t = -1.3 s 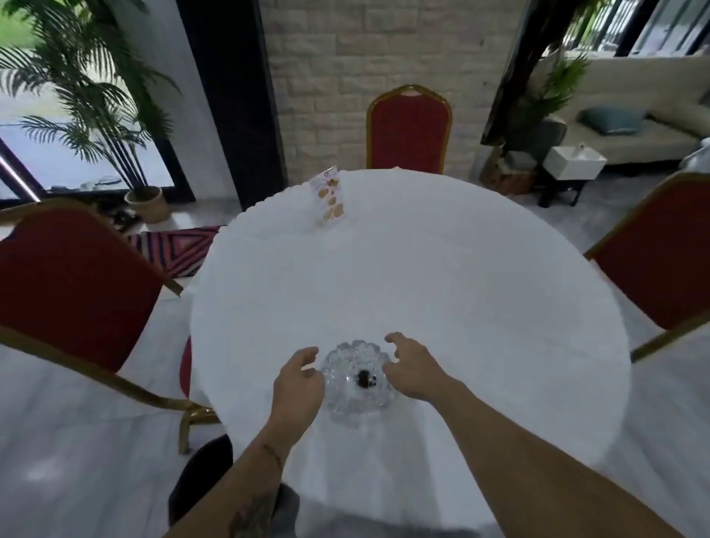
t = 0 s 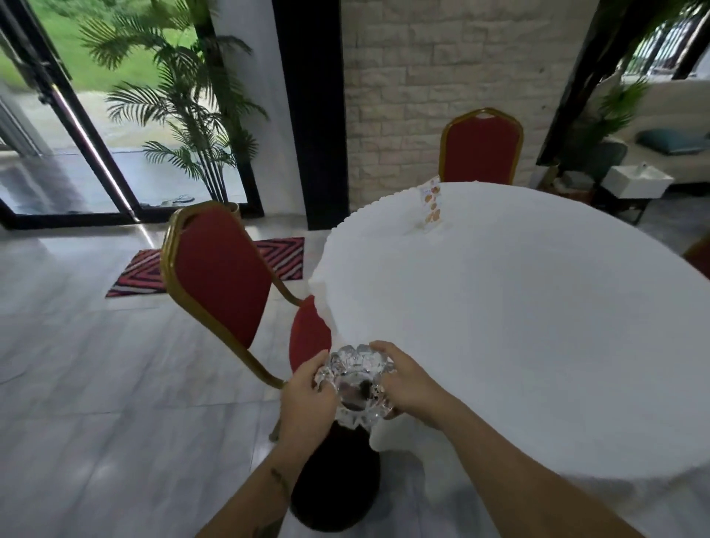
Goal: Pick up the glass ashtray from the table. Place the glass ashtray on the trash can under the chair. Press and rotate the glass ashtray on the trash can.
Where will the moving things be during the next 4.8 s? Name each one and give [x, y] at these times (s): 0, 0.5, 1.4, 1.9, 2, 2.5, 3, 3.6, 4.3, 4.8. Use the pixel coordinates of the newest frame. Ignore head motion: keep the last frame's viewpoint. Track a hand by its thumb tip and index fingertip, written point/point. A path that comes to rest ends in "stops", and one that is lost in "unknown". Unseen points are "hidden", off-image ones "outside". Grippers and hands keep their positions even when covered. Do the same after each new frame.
clear glass ashtray: [355, 386] [296, 430] [322, 458] [325, 455] [325, 455] [328, 458] [324, 456] [322, 457] [318, 457] [317, 458]
left hand: [329, 386]/[330, 353] [274, 419]/[282, 395] [302, 455]/[307, 440] [312, 464]/[322, 446] [315, 464]/[322, 446] [311, 466]/[324, 449] [309, 463]/[319, 444] [301, 460]/[315, 445] [300, 454]/[307, 440] [296, 451]/[303, 435]
right hand: [383, 376]/[366, 347] [317, 417]/[308, 392] [338, 458]/[328, 438] [344, 456]/[329, 438] [343, 458]/[329, 440] [345, 466]/[330, 441] [341, 459]/[327, 437] [337, 457]/[324, 442] [334, 451]/[323, 429] [334, 448]/[326, 425]

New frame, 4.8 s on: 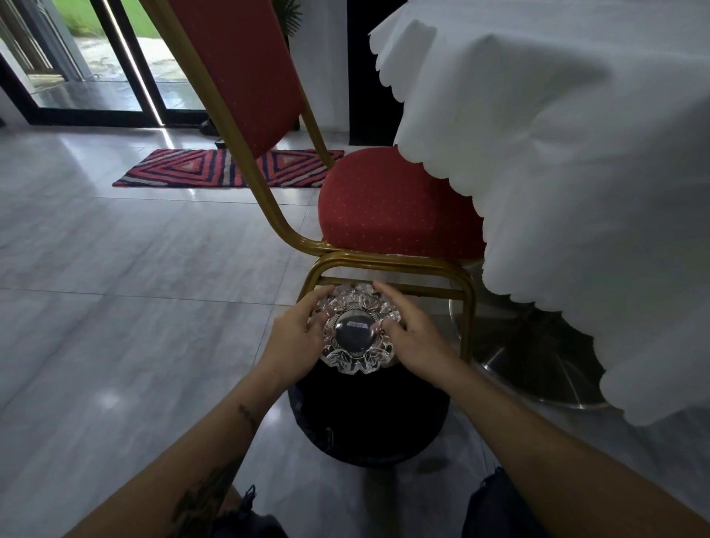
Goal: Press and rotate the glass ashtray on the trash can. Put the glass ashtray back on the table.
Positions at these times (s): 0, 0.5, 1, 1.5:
clear glass ashtray: [356, 328] [325, 197] outside outside
left hand: [322, 309]/[336, 288] [261, 155]/[291, 137] outside outside
right hand: [387, 319]/[377, 279] [373, 190]/[354, 147] outside outside

